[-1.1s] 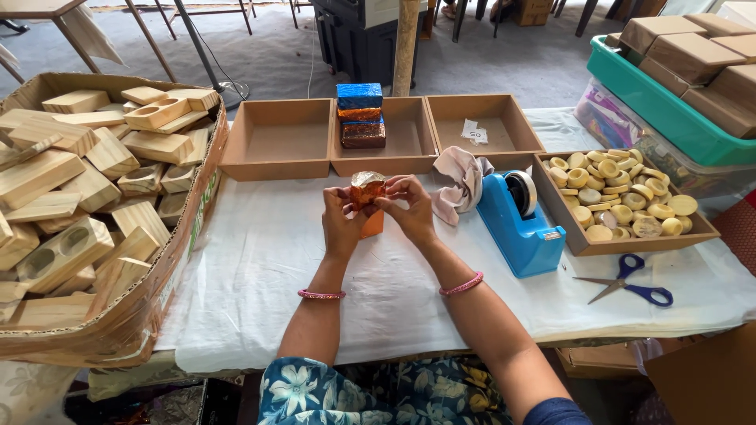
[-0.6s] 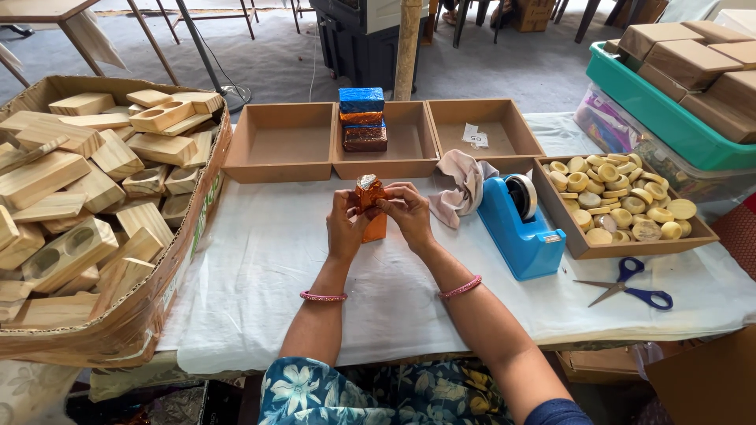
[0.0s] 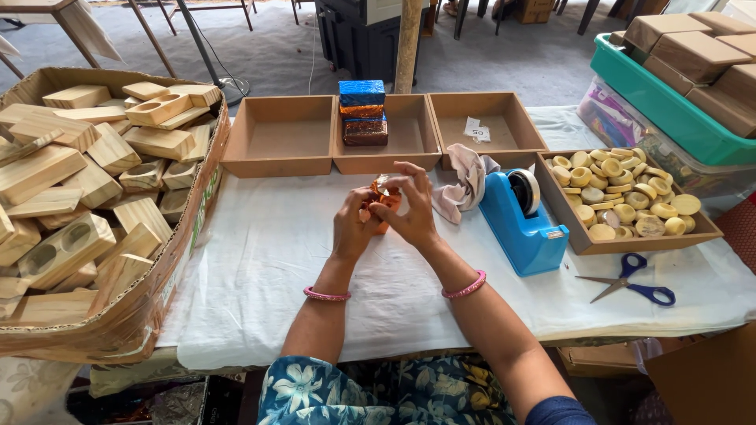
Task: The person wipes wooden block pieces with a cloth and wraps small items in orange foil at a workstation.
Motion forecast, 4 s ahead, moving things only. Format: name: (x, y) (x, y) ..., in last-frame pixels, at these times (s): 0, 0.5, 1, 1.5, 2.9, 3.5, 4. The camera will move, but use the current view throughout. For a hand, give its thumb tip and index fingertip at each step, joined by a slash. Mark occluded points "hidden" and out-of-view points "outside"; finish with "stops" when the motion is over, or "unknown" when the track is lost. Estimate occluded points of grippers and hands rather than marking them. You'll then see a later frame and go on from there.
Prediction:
right hand: (374, 204)/(386, 184) (398, 182)/(400, 182) (387, 196)/(394, 188) (388, 196)/(391, 187) (387, 203)/(382, 196) (388, 208)/(388, 200) (562, 192)/(575, 184)

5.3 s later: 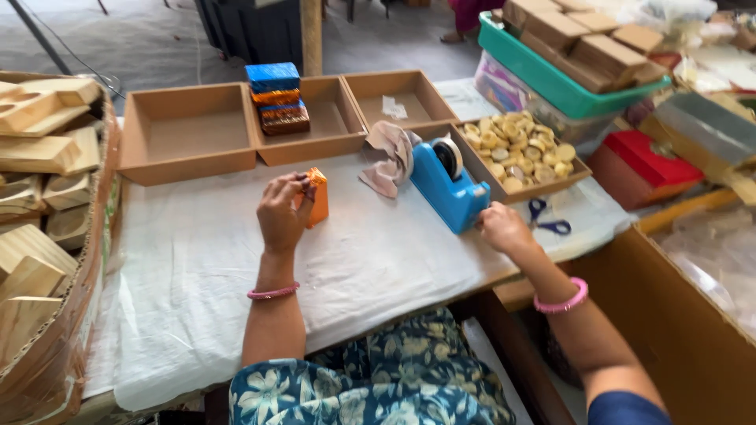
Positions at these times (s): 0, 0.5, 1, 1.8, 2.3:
right hand: (476, 228)/(480, 226) (326, 176)/(324, 152) (318, 177)/(323, 152) (322, 185)/(330, 166) (324, 208)/(331, 157)

